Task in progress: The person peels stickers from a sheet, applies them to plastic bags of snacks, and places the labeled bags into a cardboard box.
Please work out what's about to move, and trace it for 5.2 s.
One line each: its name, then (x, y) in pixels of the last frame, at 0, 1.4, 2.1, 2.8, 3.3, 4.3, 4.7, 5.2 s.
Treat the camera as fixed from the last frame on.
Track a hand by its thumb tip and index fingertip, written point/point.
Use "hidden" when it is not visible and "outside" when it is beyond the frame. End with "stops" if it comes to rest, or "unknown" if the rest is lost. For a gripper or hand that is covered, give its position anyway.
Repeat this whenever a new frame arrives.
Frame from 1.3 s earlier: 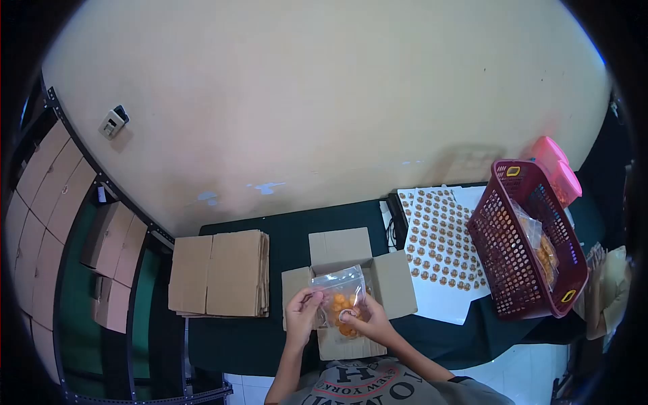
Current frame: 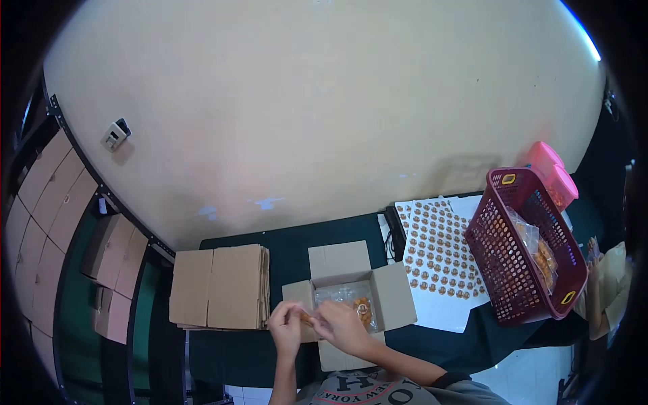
clear zip bag of orange snack balls: (307, 318) (333, 322) (273, 330) (315, 344) (330, 328) (325, 333) (346, 303) (327, 307)
left hand: (299, 306)/(301, 308) (326, 320)/(327, 319) (252, 302)/(257, 309) (293, 308)/(298, 319) (309, 306)/(316, 315) (307, 310)/(309, 318) (333, 322)/(316, 299) (318, 314)/(320, 306)
right hand: (314, 321)/(323, 320) (342, 318)/(347, 309) (289, 335)/(295, 331) (334, 329)/(334, 334) (357, 315)/(354, 314) (341, 328)/(339, 328) (365, 301)/(365, 300) (352, 317)/(352, 297)

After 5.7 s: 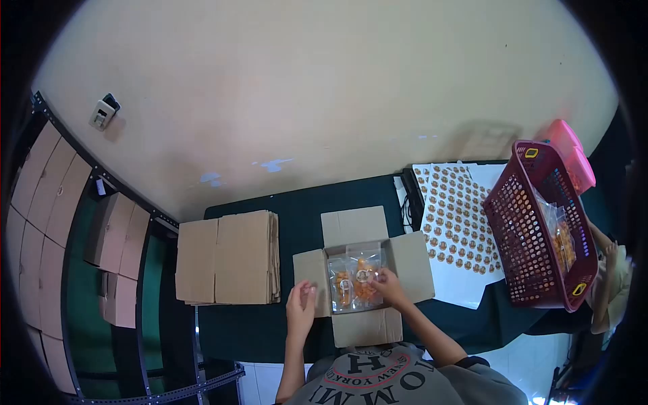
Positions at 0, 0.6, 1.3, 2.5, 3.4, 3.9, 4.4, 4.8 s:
clear zip bag of orange snack balls: (364, 275) (374, 279) stops
clear zip bag of orange snack balls: hidden hidden hidden hidden (538, 259) (535, 260) (529, 263) (551, 256)
left hand: (313, 290)/(308, 284) (330, 303)/(326, 294) (356, 301)/(353, 296) (426, 295)/(424, 289) (476, 302)/(475, 298) (484, 304)/(482, 300) (485, 309)/(483, 304) (483, 312)/(480, 307)
right hand: (367, 281)/(373, 277) (349, 291)/(353, 275) (449, 318)/(444, 333) (534, 282)/(530, 286) (551, 249)/(550, 245) (538, 269)/(533, 254) (540, 274)/(532, 264) (560, 265)/(557, 262)

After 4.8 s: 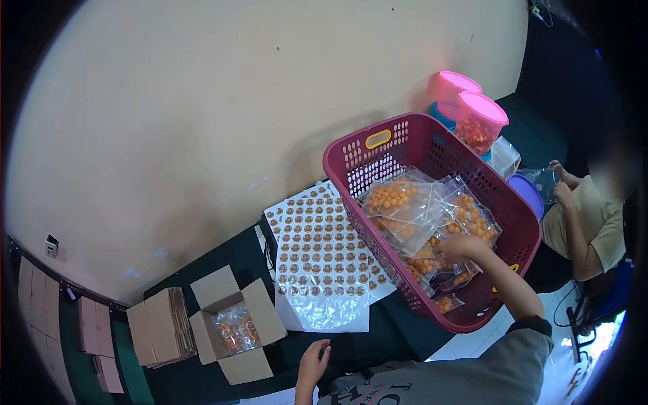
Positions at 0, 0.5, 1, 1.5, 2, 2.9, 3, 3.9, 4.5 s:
clear zip bag of orange snack balls: (427, 258) (424, 259) (320, 320) (281, 333) (231, 341) (185, 359) (184, 359) (178, 348) (175, 347)
left hand: (329, 348)/(328, 342) (338, 339)/(340, 332) (323, 333)/(323, 324) (280, 331)/(281, 327) (227, 340)/(228, 336) (184, 359)/(185, 357) (183, 359)/(184, 357) (178, 350)/(178, 346) (175, 348)/(175, 345)
right hand: (447, 265)/(444, 261) (469, 285)/(473, 249) (343, 343)/(341, 335) (339, 307)/(339, 304) (291, 304)/(292, 296) (293, 295)/(294, 289) (292, 296)/(293, 288) (286, 296)/(291, 286) (288, 300)/(289, 288)

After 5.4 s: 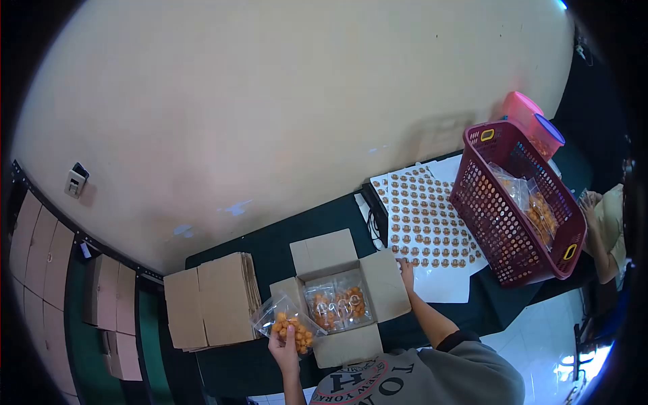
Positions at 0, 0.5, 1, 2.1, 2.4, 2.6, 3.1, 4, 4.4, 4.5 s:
clear zip bag of orange snack balls: (289, 326) (291, 326) (326, 311) (336, 314) (334, 313) (333, 313) (338, 312) stops
round label sticker: (399, 262) (396, 264) (391, 267) (340, 320) (340, 319) (337, 321) (344, 319) stops
left hand: (290, 327)/(285, 320) (293, 327)/(288, 321) (327, 321)/(315, 307) (340, 322)/(328, 306) (338, 321)/(327, 305) (334, 322)/(325, 309) (334, 320)/(328, 307) (340, 318)/(332, 304) stops
right hand: (394, 269)/(397, 257) (389, 262)/(392, 260) (401, 266)/(401, 261) (348, 321)/(349, 310) (348, 321)/(356, 305) (345, 323)/(357, 293) (346, 319)/(350, 298) (348, 310)/(350, 303) (353, 316)/(351, 310) (354, 317)/(350, 311)

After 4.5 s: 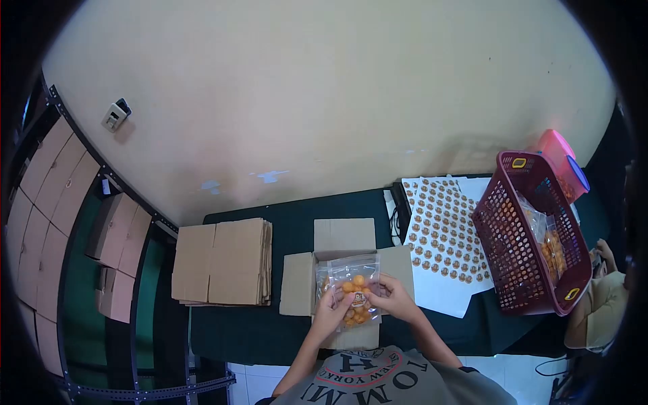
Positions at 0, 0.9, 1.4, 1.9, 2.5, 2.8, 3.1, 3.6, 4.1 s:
clear zip bag of orange snack balls: (353, 292) (362, 292) (359, 289) (347, 292) (353, 291) (343, 293) (332, 302) (314, 301) (303, 299)
round label sticker: (357, 300) (363, 298) (362, 295) (351, 299) (354, 299) (347, 302) (331, 313) hidden hidden
left hand: (351, 295)/(348, 283) (355, 305)/(354, 288) (356, 299)/(356, 285) (346, 294)/(347, 285) (353, 307)/(351, 291) (326, 288)/(328, 278) (325, 290)/(327, 290) (304, 279)/(307, 282) (288, 271)/(294, 276)
right hand: (365, 296)/(363, 290) (371, 295)/(371, 288) (365, 288)/(368, 284) (354, 303)/(360, 290) (357, 295)/(363, 288) (350, 295)/(356, 289) (344, 296)/(352, 281) (318, 299)/(324, 292) (319, 308)/(327, 304)

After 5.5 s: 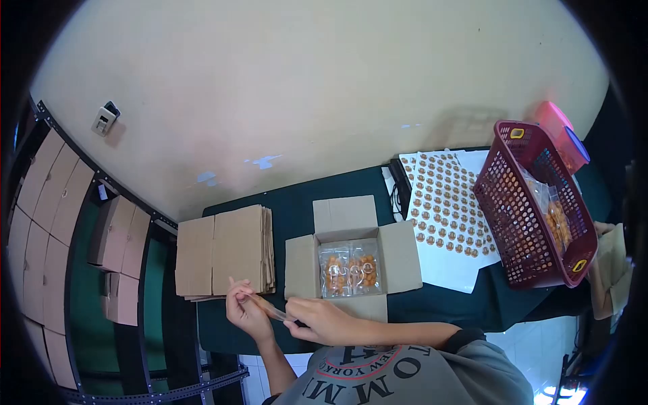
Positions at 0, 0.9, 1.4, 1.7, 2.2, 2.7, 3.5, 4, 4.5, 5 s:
clear zip bag of orange snack balls: (269, 309) (312, 297) (387, 236) (365, 248) (348, 267) stops
round label sticker: hidden (317, 295) (386, 237) (365, 249) (350, 264) (347, 270) (348, 271) (348, 271) hidden hidden
left hand: (239, 289)/(251, 293) (305, 262)/(314, 258) (342, 278)/(336, 259) (345, 280)/(345, 267) (333, 282)/(332, 265) (343, 285)/(339, 271) (350, 305)/(348, 298) (355, 293)/(355, 285) (424, 295)/(418, 283) (448, 303)/(441, 291)
right hand: (289, 325)/(296, 320) (333, 312)/(327, 303) (387, 254)/(390, 253) (369, 266)/(374, 262) (353, 279)/(364, 272) (353, 287)/(364, 280) (397, 295)/(395, 298) (437, 288)/(437, 283) (537, 254)/(533, 250) (540, 240)/(539, 239)

